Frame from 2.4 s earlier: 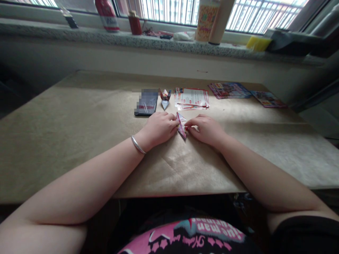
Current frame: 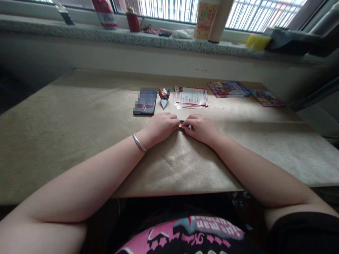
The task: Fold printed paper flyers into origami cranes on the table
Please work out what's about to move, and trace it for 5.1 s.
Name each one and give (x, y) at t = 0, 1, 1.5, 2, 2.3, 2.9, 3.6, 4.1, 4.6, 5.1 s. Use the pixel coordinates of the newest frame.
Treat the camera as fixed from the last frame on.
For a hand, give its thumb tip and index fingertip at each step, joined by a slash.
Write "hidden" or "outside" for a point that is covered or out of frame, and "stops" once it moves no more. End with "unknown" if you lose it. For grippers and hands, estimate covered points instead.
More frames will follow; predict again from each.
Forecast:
right hand: (184, 127)/(183, 129) (186, 125)/(185, 125) (185, 126)/(182, 127) (187, 125)/(185, 127) (187, 126)/(185, 127) (187, 126)/(185, 127) (188, 125)/(185, 126) (188, 125)/(184, 127) (189, 126)/(185, 128) (191, 126)/(187, 128)

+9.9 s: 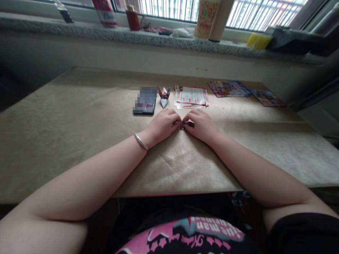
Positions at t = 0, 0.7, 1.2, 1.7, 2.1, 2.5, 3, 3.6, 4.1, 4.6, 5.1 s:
left hand: (179, 125)/(179, 124) (179, 125)/(179, 126) (176, 124)/(176, 126) (175, 124)/(176, 125) (177, 124)/(176, 125) (172, 124)/(171, 125) (168, 125)/(169, 124) (178, 125)/(179, 123) (178, 124)/(178, 124) (178, 125)/(178, 126) (175, 126)/(177, 126)
right hand: (184, 125)/(184, 123) (184, 125)/(186, 127) (195, 126)/(194, 128) (198, 128)/(198, 127) (186, 125)/(186, 126) (188, 125)/(188, 126) (189, 125)/(189, 126) (185, 121)/(185, 122) (183, 124)/(183, 126) (183, 125)/(182, 126) (181, 126)/(183, 127)

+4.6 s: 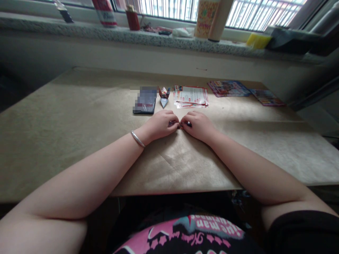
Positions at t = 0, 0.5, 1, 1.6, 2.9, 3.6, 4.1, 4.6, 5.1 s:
left hand: (177, 125)/(177, 126) (175, 126)/(177, 125) (175, 127)/(177, 128) (171, 128)/(174, 130) (167, 121)/(171, 124) (170, 119)/(170, 120) (177, 126)/(182, 123) (175, 129)/(181, 121) (177, 127)/(179, 125)
right hand: (183, 124)/(182, 125) (181, 126)/(183, 126) (181, 128)/(183, 128) (182, 128)/(182, 130) (185, 124)/(180, 125) (185, 124)/(180, 124) (193, 121)/(184, 124) (186, 123)/(184, 124) (186, 124)/(186, 126)

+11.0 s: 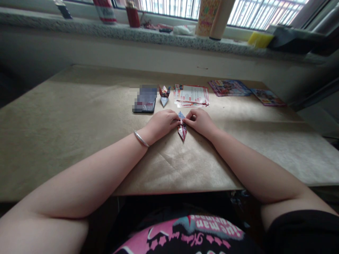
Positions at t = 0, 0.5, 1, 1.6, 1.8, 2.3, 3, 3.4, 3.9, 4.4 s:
left hand: (180, 122)/(179, 122) (181, 123)/(179, 122) (182, 122)/(177, 123) (181, 122)/(180, 116) (181, 122)/(183, 114) (180, 124)/(178, 117) (182, 120)/(181, 121) (174, 121)/(177, 124) stops

